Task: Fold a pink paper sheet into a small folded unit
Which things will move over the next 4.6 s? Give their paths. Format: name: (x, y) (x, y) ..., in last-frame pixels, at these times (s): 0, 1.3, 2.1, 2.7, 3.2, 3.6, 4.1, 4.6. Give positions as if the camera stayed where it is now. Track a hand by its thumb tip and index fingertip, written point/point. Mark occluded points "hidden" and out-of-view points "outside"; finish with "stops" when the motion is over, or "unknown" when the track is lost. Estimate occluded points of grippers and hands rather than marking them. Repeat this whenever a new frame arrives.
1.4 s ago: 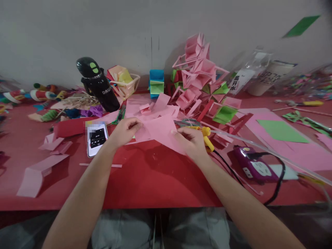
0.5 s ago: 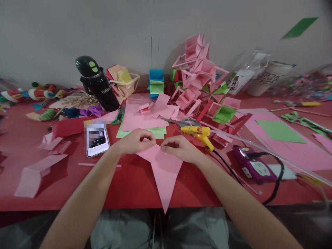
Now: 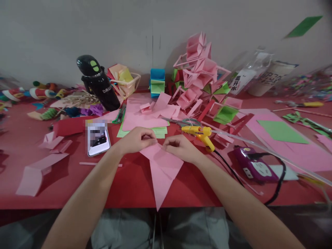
pink paper sheet: (162, 166) (162, 164) (164, 159) (160, 143) (156, 138) (156, 130) (159, 139) (153, 154)
left hand: (156, 142)/(154, 145) (158, 142)/(161, 143) (147, 140)/(148, 141) (145, 119)/(148, 131) (145, 123)/(144, 122) (140, 123)/(134, 113) (148, 136)/(155, 125) (152, 132)/(157, 125)
right hand: (164, 149)/(165, 152) (166, 145)/(163, 147) (167, 145)/(166, 148) (169, 133)/(167, 136) (167, 135)/(166, 132) (166, 140)/(169, 119) (166, 140)/(163, 127) (164, 139)/(164, 140)

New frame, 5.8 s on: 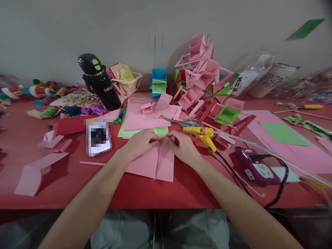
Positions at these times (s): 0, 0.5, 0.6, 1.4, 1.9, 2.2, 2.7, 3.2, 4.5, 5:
pink paper sheet: (151, 162) (151, 163) (152, 162) (150, 162) (151, 153) (149, 146) (150, 151) stops
left hand: (158, 142)/(162, 143) (157, 142)/(160, 147) (158, 142)/(159, 147) (159, 141)/(160, 145) (155, 136)/(156, 135) (152, 130)/(151, 130) (154, 135)/(153, 138) (155, 135)/(154, 137) (153, 146)/(154, 138) (155, 141)/(153, 138)
right hand: (169, 140)/(165, 138) (169, 143)/(167, 140) (170, 144)/(167, 141) (172, 147)/(168, 145) (172, 138)/(165, 133) (169, 141)/(164, 138) (168, 142)/(164, 141) (169, 145)/(166, 142) stops

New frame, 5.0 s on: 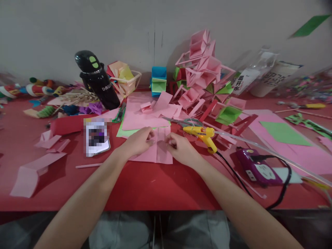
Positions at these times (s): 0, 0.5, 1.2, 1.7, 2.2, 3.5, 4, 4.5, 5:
pink paper sheet: (149, 151) (148, 152) (149, 151) (149, 151) (148, 151) (146, 149) (145, 147) (147, 135) (146, 120)
pink paper offcut strip: (164, 147) (164, 147) (166, 144) (166, 145) (166, 145) (165, 113) (170, 112) stops
green-handled scissors: (184, 122) (184, 122) (184, 122) (184, 122) (184, 122) (184, 122) (184, 122) (183, 115) (180, 103)
left hand: (154, 141)/(153, 138) (154, 141)/(153, 138) (154, 152)/(154, 139) (153, 153)/(154, 138) (153, 153)/(154, 138) (144, 149)/(140, 138) (143, 149)/(139, 140) (145, 136)/(141, 135) (142, 119)/(140, 123)
right hand: (168, 146)/(166, 145) (169, 148)/(167, 146) (164, 155)/(161, 148) (168, 158)/(163, 151) (168, 158)/(164, 151) (168, 130)/(159, 129) (181, 122)/(183, 117) unknown

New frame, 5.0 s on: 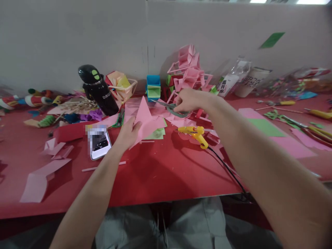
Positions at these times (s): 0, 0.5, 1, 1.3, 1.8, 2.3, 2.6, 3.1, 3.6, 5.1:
pink paper sheet: (145, 123) (139, 118) (134, 115) (134, 116) (136, 116) (136, 116) (136, 116) (136, 116) (137, 116) (143, 119)
green-handled scissors: (173, 108) (165, 120) (170, 131) stops
left hand: (141, 123)/(139, 126) (138, 121)/(135, 117) (128, 116)/(126, 116) (130, 116)/(127, 117) (133, 117)/(130, 118) (133, 117)/(131, 117) (133, 117)/(132, 117) (135, 119)/(132, 118) (136, 119)/(133, 118) (145, 123)/(142, 122)
right hand: (176, 112)/(180, 112) (156, 132)/(162, 128) (165, 137)/(169, 142) (164, 140)/(169, 144) (164, 142)/(169, 144) (164, 142)/(169, 144) (163, 142)/(169, 144) (163, 143)/(169, 144) (165, 139)/(170, 144) (163, 141)/(169, 143)

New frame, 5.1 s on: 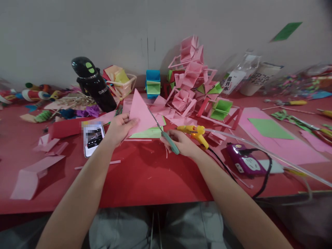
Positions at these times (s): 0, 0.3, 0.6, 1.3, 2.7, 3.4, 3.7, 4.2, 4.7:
pink paper sheet: (140, 116) (138, 117) (140, 120) (146, 126) hidden (150, 134) (150, 135) (150, 134) (148, 129)
green-handled scissors: (163, 132) (164, 131) (164, 131) (165, 131) (165, 129) (165, 130) (165, 130) (164, 129) (168, 124)
left hand: (141, 121)/(139, 119) (138, 119)/(137, 118) (140, 119)/(138, 121) (146, 125)/(145, 128) unknown
right hand: (160, 140)/(167, 142) (162, 138)/(168, 142) (161, 137)/(168, 142) (162, 135)/(167, 142) (162, 135)/(166, 140) (161, 135)/(162, 141) (160, 135)/(163, 140) (157, 136)/(165, 141) (166, 128)/(167, 134)

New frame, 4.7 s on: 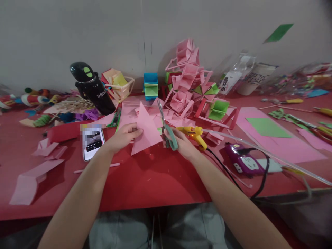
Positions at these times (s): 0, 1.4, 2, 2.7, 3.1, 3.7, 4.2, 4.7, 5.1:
pink paper sheet: (146, 131) (143, 118) (156, 127) (163, 131) (151, 126) (154, 134) (152, 153) (157, 141) (156, 149)
green-handled scissors: (165, 126) (157, 143) (161, 151) stops
left hand: (145, 131)/(140, 135) (136, 127)/(135, 112) (160, 142)/(152, 120) (158, 142)/(157, 125) (145, 127)/(144, 126) (142, 130)/(144, 130) (155, 148)/(156, 143) (160, 140)/(157, 128) (158, 135)/(157, 131)
right hand: (163, 130)/(165, 136) (166, 142)/(165, 143) unknown

